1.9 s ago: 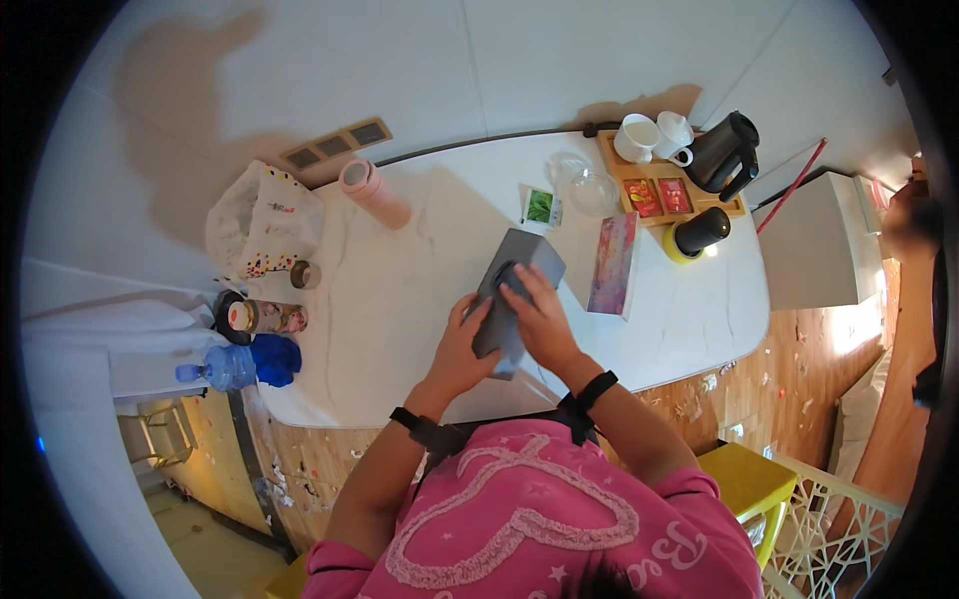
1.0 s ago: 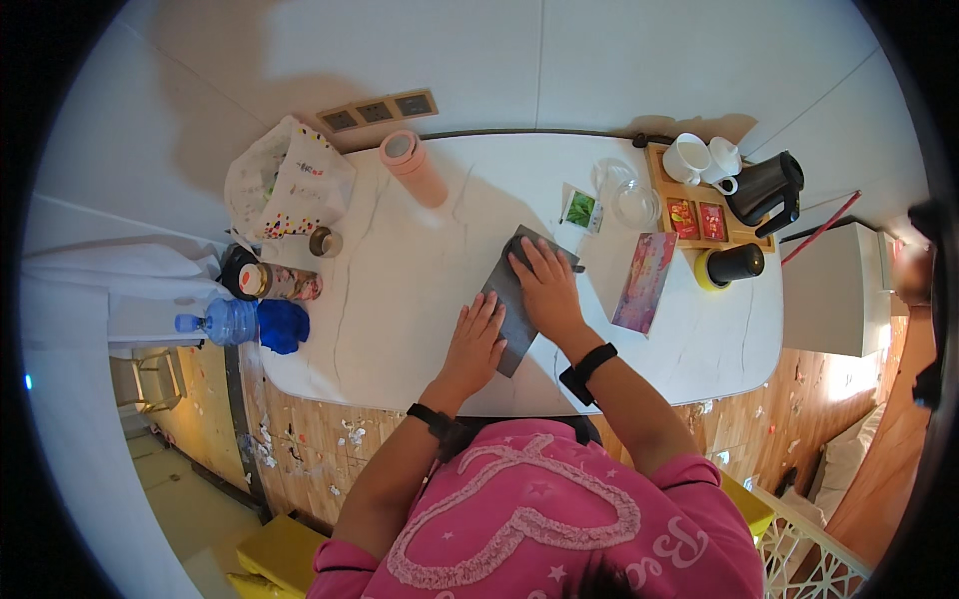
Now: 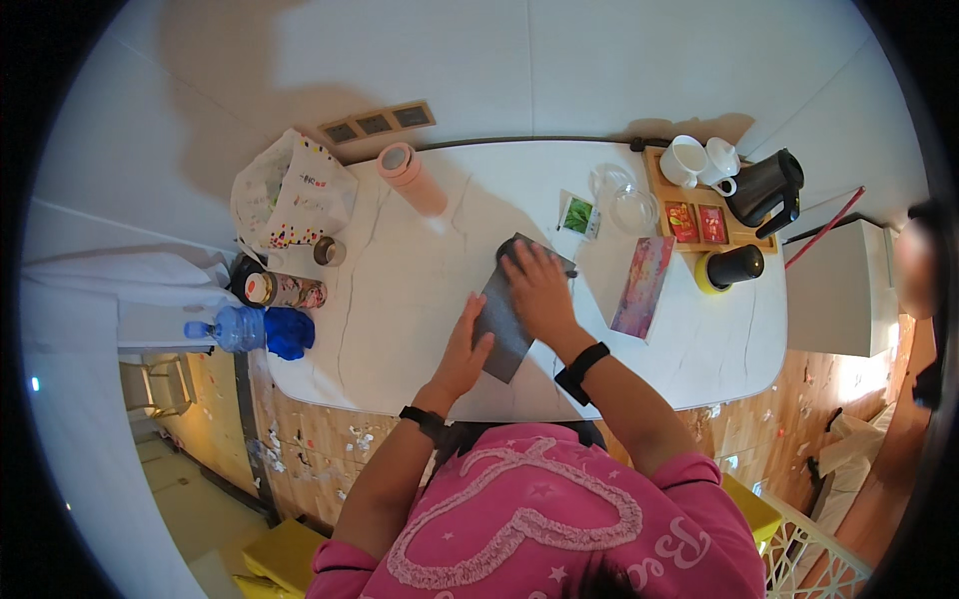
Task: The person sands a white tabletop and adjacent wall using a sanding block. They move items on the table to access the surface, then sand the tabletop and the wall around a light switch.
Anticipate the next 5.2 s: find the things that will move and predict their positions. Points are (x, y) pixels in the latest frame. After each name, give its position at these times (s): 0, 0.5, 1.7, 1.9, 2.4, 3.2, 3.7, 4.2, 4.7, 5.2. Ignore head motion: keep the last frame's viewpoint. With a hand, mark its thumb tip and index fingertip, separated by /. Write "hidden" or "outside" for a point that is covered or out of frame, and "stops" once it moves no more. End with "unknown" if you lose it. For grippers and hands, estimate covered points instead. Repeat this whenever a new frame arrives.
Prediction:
gray and white tissue box: (515, 304) (515, 303) (472, 272) (469, 271) (464, 273) (467, 272) (480, 272) (472, 282) (469, 287) (479, 278)
dark gray sanding pad: (515, 256) (517, 300) (446, 276) (484, 221) (477, 218) (445, 314) (470, 247) (444, 262) (462, 266) (550, 260)
left hand: (492, 340)/(473, 296) (504, 356)/(492, 318) (441, 327)/(445, 299) (441, 327)/(445, 301) (437, 331)/(435, 298) (439, 329)/(421, 287) (463, 340)/(442, 284) (444, 344)/(427, 304) (465, 360)/(428, 295) (482, 359)/(461, 286)
right hand: (513, 293)/(502, 268) (530, 330)/(509, 312) (460, 299)/(443, 275) (486, 252)/(475, 223) (480, 253)/(466, 228) (451, 343)/(432, 323) (472, 284)/(459, 254) (460, 290)/(443, 267) (468, 298)/(460, 279) (547, 270)/(552, 264)

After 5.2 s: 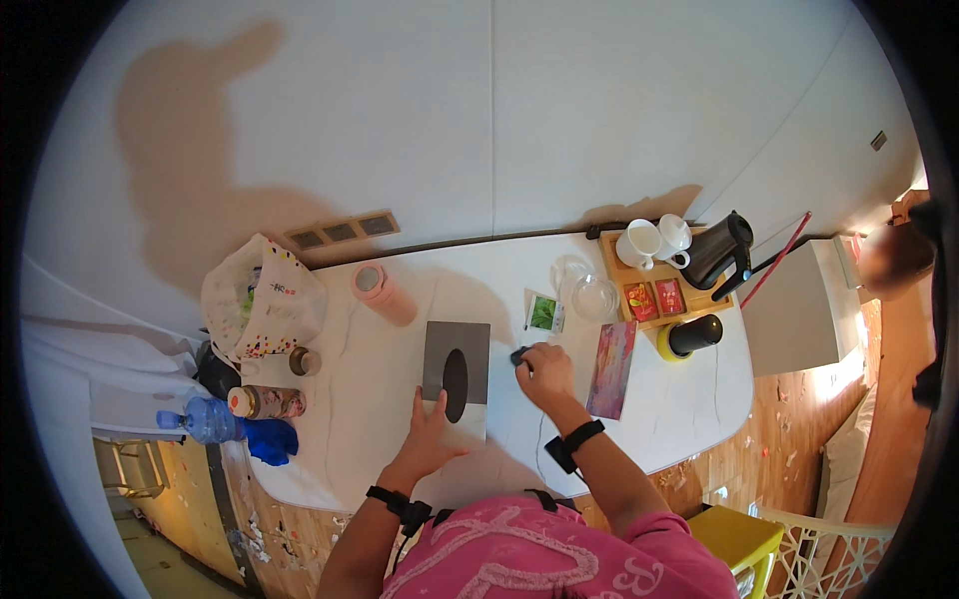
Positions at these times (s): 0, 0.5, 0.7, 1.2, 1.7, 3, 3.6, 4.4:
gray and white tissue box: (456, 380) (471, 366) (480, 356) (524, 333) (537, 306) (541, 295) stops
dark gray sanding pad: (521, 356) (539, 337) (551, 327) (540, 317) (567, 334) (494, 397) (473, 314) (477, 296)
small green and white card stand: (544, 313) (540, 317) (548, 309) (535, 285) (543, 242) stops
left hand: (467, 455)/(439, 390) (486, 439)/(456, 375) (495, 429)/(463, 364) (534, 407)/(505, 339) unknown
right hand: (520, 367)/(523, 360) (537, 338)/(548, 335) (545, 331)/(555, 328) (537, 317)/(546, 306) (560, 330)/(569, 313) (492, 432)/(489, 396) (461, 350)/(466, 311) (462, 336)/(469, 294)

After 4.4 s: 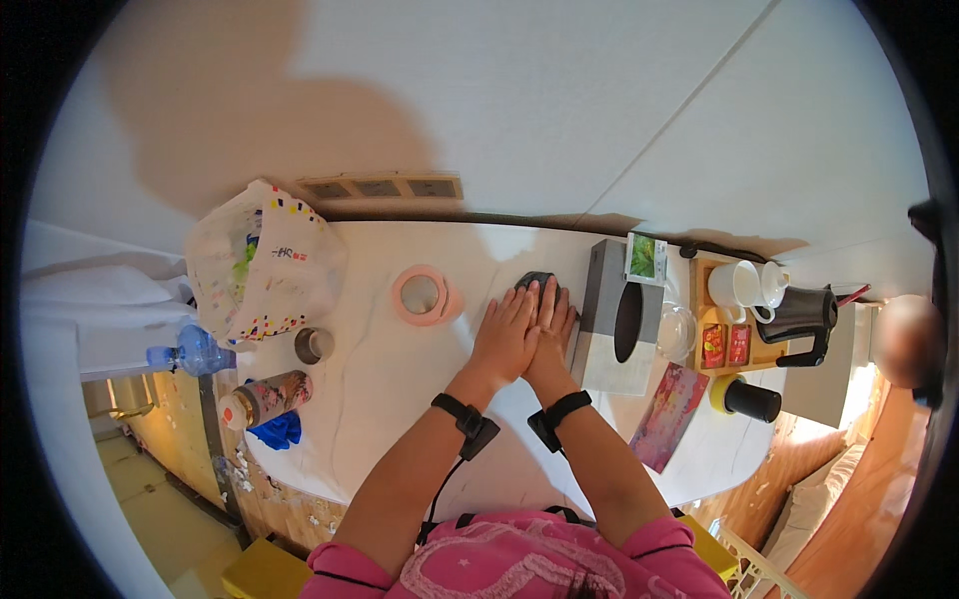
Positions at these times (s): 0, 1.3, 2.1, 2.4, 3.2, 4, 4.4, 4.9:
dark gray sanding pad: (539, 291) (502, 323) (510, 268) (491, 312) (475, 339) (430, 373) (417, 407) (434, 412)
pink thermos bottle: (427, 297) (427, 297) (427, 297) (427, 297) (427, 297) (401, 420) (380, 459) (371, 438)
left hand: (535, 329)/(527, 290) (509, 367)/(493, 326) (519, 305)/(497, 272) (499, 356)/(477, 318) (447, 332)/(389, 279) (422, 431)/(398, 376) (388, 459)/(368, 405) (383, 444)/(354, 391)
right hand: (510, 332)/(530, 285) (484, 363)/(495, 320) (496, 303)/(501, 261) (478, 350)/(480, 307) (457, 366)/(465, 331) (440, 384)/(436, 358) (421, 423)/(415, 392) (453, 396)/(421, 395)

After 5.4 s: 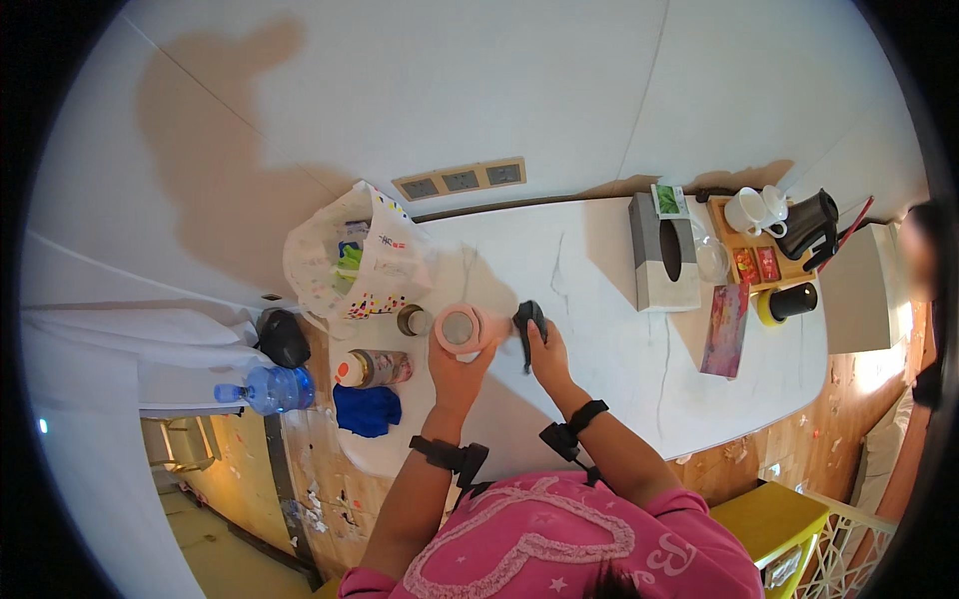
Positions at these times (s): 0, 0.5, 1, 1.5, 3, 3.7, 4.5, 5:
dark gray sanding pad: (529, 322) (516, 303) (521, 311) (542, 288) (499, 355) (489, 337) (539, 402) (555, 366)
pink thermos bottle: (469, 329) (443, 283) (447, 275) stops
left hand: (493, 342)/(456, 312) (468, 292)/(431, 275) (481, 305)/(433, 287) (562, 325)/(538, 293) (526, 392)/(493, 361) (516, 372)/(484, 340) (550, 454)/(538, 405) (565, 430)/(551, 372)
right hand: (524, 327)/(527, 322) (513, 327)/(510, 296) (520, 337)/(514, 306) (543, 318)/(545, 285) (503, 388)/(498, 354) (492, 369)/(487, 335) (535, 433)/(538, 402) (549, 398)/(552, 366)

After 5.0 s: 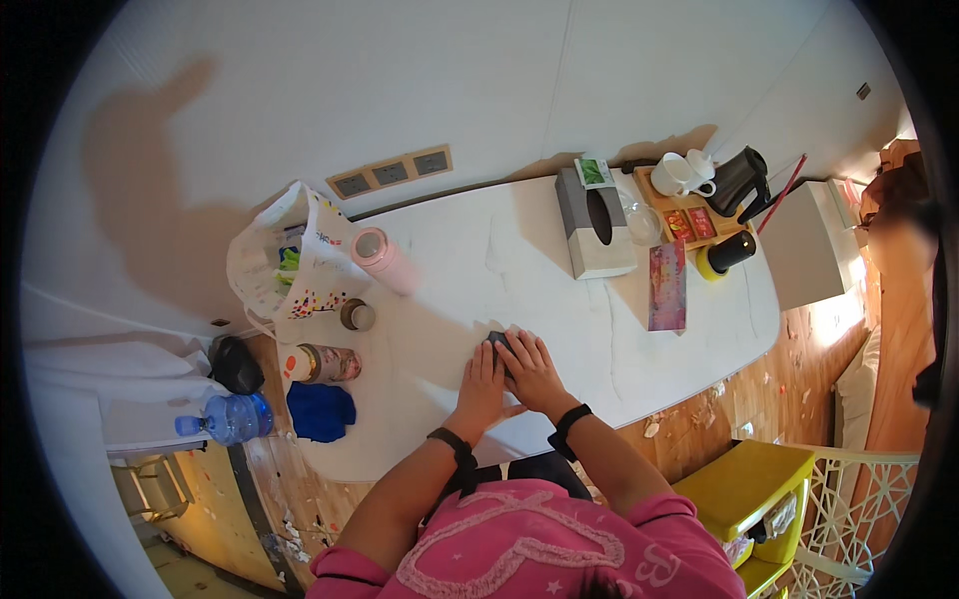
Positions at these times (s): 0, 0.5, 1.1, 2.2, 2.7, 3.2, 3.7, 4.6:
dark gray sanding pad: (502, 344) (529, 326) (590, 341) (593, 396) (519, 386) (494, 427) (461, 423) (431, 323)
left hand: (523, 408)/(499, 350) (546, 388)/(527, 329) (583, 390)/(588, 347) (577, 450)/(593, 401) (524, 441)/(513, 393) (499, 480)/(488, 434) (473, 474)/(453, 431) (452, 375)/(423, 332)
right hand: (501, 377)/(499, 344) (535, 352)/(533, 324) (577, 378)/(594, 344) (572, 441)/(595, 399) (514, 432)/(516, 387) (494, 467)/(495, 427) (466, 464)/(460, 423) unknown

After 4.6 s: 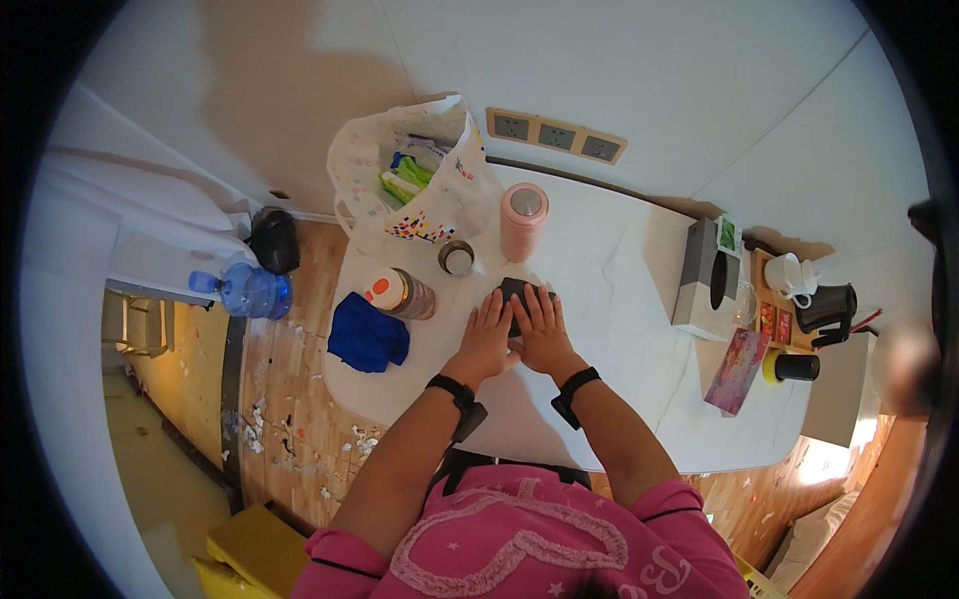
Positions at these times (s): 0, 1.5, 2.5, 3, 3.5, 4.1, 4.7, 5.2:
dark gray sanding pad: (518, 297) (454, 348) (388, 400) (357, 352) (360, 321) (440, 380) (547, 423) (645, 434)
blue cloth: (367, 334) (367, 334) (367, 334) (362, 315) (372, 285) (369, 293) stops
left hand: (515, 356)/(507, 301) (466, 399)/(451, 354) (413, 446)/(384, 412) (382, 393)/(357, 361) (381, 361)/(360, 328) (442, 430)/(432, 385) (522, 464)/(539, 422) (610, 472)/(634, 431)

